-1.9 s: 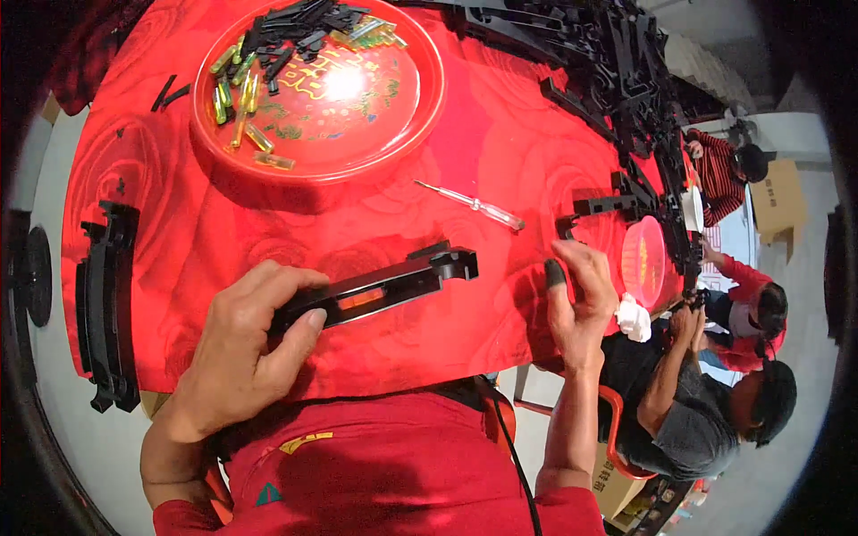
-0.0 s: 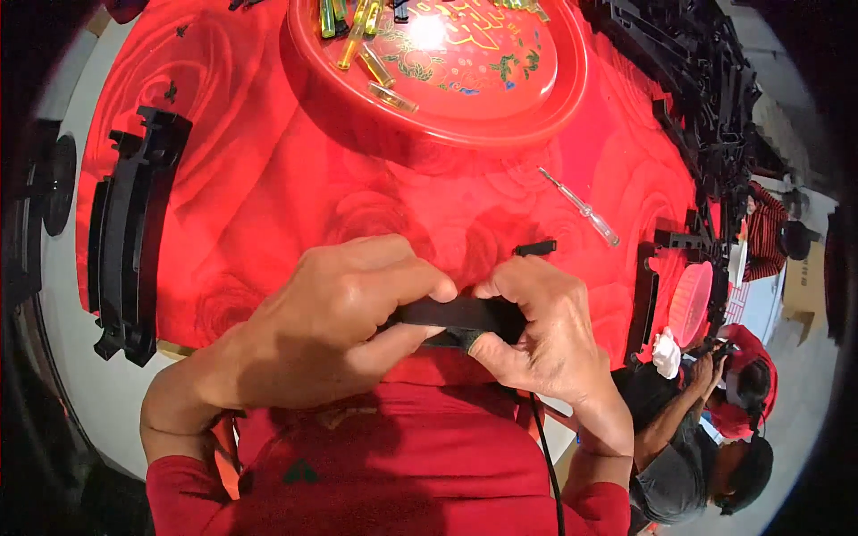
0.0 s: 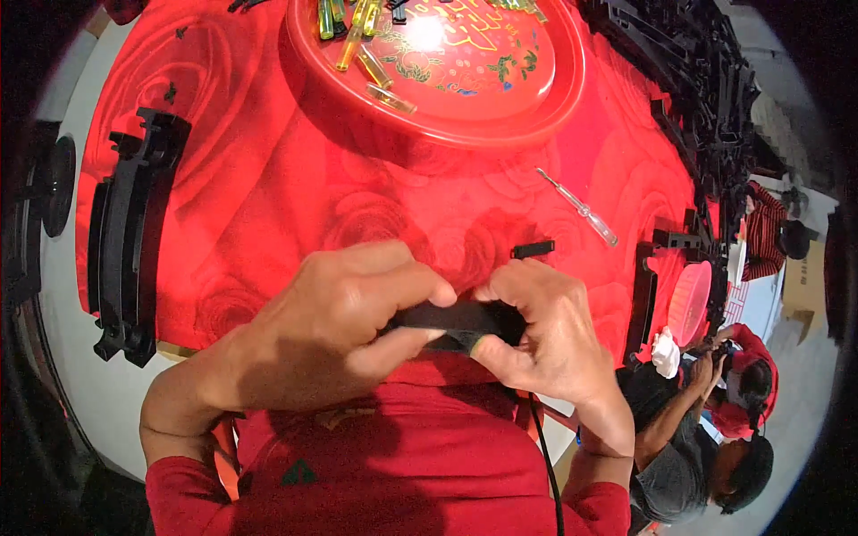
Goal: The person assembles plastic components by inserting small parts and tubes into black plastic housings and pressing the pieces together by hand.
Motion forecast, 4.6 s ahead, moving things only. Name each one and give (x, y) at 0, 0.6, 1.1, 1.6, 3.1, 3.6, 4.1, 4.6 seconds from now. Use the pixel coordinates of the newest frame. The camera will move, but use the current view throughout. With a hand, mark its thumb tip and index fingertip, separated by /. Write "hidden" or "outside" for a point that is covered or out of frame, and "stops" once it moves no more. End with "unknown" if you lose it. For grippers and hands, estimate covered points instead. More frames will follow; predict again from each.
long black slotted plastic housing: (449, 322) (468, 323) (467, 317) (474, 323) (482, 333) (483, 328) stops
small black plastic insert: (532, 249) (541, 261) (512, 333) (479, 337) (487, 349) (481, 342) stops
left hand: (413, 332)/(439, 301) (422, 336)/(428, 301) (424, 325)/(437, 292) (433, 337)/(452, 299) (450, 341)/(461, 309) (443, 333)/(458, 302) stops
right hand: (477, 335)/(495, 300) (563, 278)/(553, 249) (532, 349)/(522, 329) (511, 366)/(501, 337) (525, 364)/(515, 342) (513, 373)/(518, 342) (520, 361)/(531, 339) (518, 366)/(526, 346)

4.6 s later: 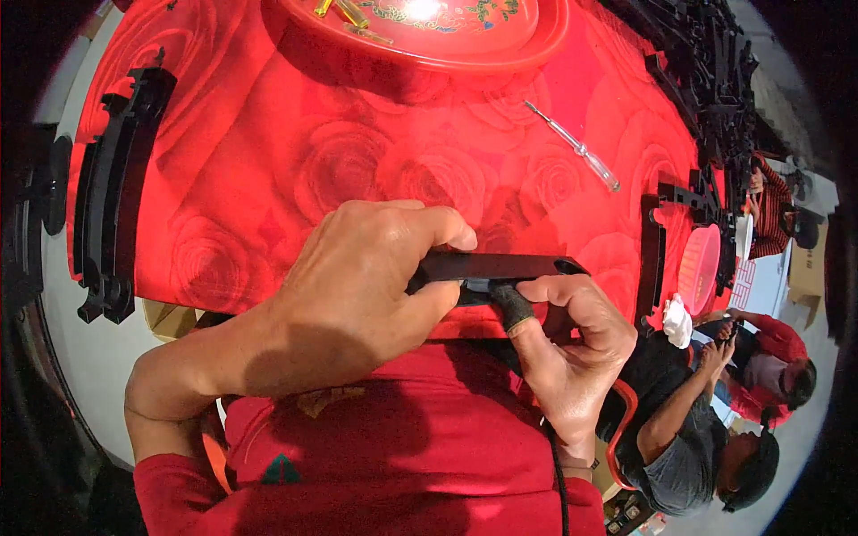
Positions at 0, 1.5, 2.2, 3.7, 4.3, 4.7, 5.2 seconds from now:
right hand: (519, 319)/(527, 295) (520, 311)/(532, 308) (514, 305)/(533, 299) (513, 296)/(539, 309) (514, 288)/(539, 296) (513, 285)/(535, 291) (515, 285)/(542, 294)

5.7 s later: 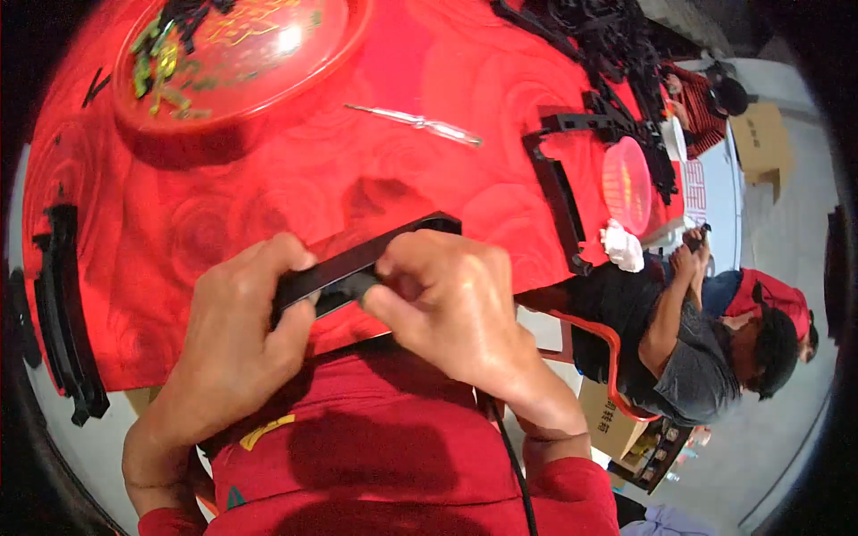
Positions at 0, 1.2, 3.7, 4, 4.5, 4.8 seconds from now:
long black slotted plastic housing: (351, 271) (355, 271) (328, 244) (333, 240) stops
long black plastic bracket: (559, 198) (569, 440) hidden (726, 432) (723, 430) (739, 436)
left hand: (296, 302)/(295, 271) (301, 293)/(301, 283) (288, 272)/(287, 247) (288, 268)/(281, 247) (283, 271)/(281, 254) (280, 268)/(282, 250)
right hand: (381, 289)/(396, 273) (555, 441)/(559, 447) (739, 445)/(751, 428) (722, 457)/(737, 445) (721, 440)/(736, 422) (732, 404)/(736, 395)

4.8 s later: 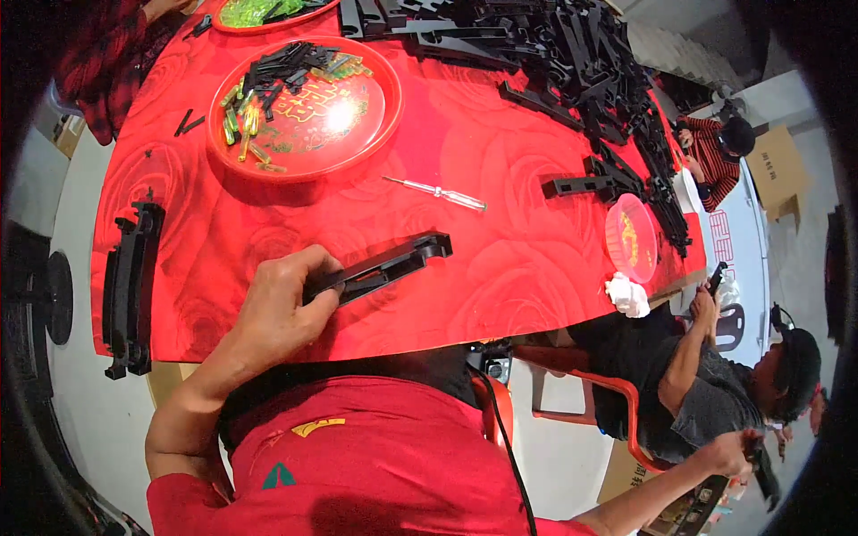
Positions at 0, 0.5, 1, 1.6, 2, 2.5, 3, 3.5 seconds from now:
long black slotted plastic housing: (371, 273) (382, 290) (381, 289) (387, 289) (386, 288) (385, 281) (391, 280) (395, 280)
long black plastic bracket: (761, 468) (561, 238) (520, 224) stops
left hand: (329, 289)/(331, 277) (343, 309)/(344, 286) (346, 314)/(352, 287) (347, 315)/(351, 287) (346, 311)/(348, 291) (355, 304)/(349, 278) (362, 300)/(354, 281) (364, 300)/(354, 282)
right hand: (754, 437)/(758, 429) (579, 291)/(586, 270) (436, 314)/(435, 284) (421, 303)/(430, 296) (420, 302)/(432, 294) (415, 299)/(413, 288) (431, 308)/(415, 286) (440, 302)/(422, 277)

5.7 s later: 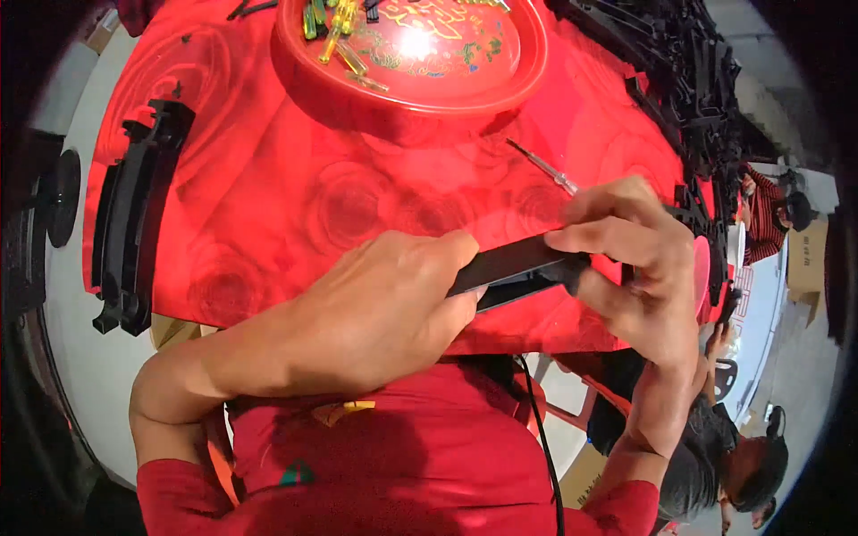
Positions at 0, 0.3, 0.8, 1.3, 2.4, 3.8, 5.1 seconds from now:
long black slotted plastic housing: (499, 271) (514, 267) (508, 249) (509, 241) (497, 241) (485, 266) (489, 277)
left hand: (464, 296)/(449, 284) (453, 295)/(444, 287) (463, 276)/(460, 266) (459, 270)/(466, 251) (452, 265)/(439, 263) (445, 289)/(429, 279) (453, 286)/(460, 255)
right hand: (578, 275)/(568, 233) (571, 301)/(580, 266) (526, 299)/(537, 264) (534, 283)/(540, 262) (521, 277)/(519, 246) (528, 281)/(514, 244) (513, 293)/(509, 263)

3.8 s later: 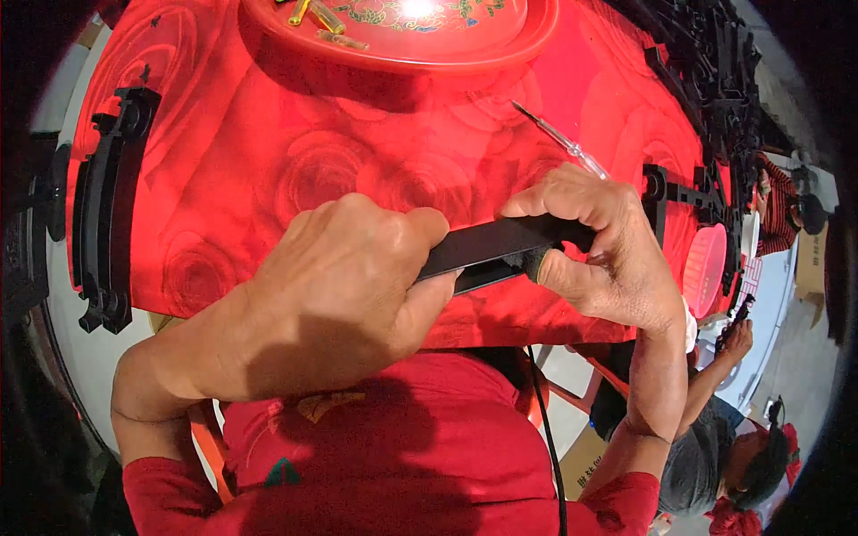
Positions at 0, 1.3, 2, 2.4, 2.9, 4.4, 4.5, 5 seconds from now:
long black slotted plastic housing: (483, 251) (487, 262) (455, 267) (447, 247) (427, 229) (434, 222) (452, 241) (463, 265)
long black plastic bracket: (654, 218) (654, 218) (654, 218) (650, 237) (711, 497) hidden hidden hidden
left hand: (435, 276)/(418, 264) (445, 272)/(453, 237) (404, 277)/(420, 244) (394, 261)/(402, 234) (379, 242)/(395, 201) (384, 235)/(393, 209) (400, 252)/(410, 225) (409, 278)/(427, 237)
right hand: (532, 268)/(517, 225) (514, 280)/(511, 247) (518, 290)/(513, 250) (645, 293)/(662, 274) (696, 524)/(718, 524) (679, 534)/(712, 509) (693, 458)/(717, 407) (513, 278)/(512, 236)

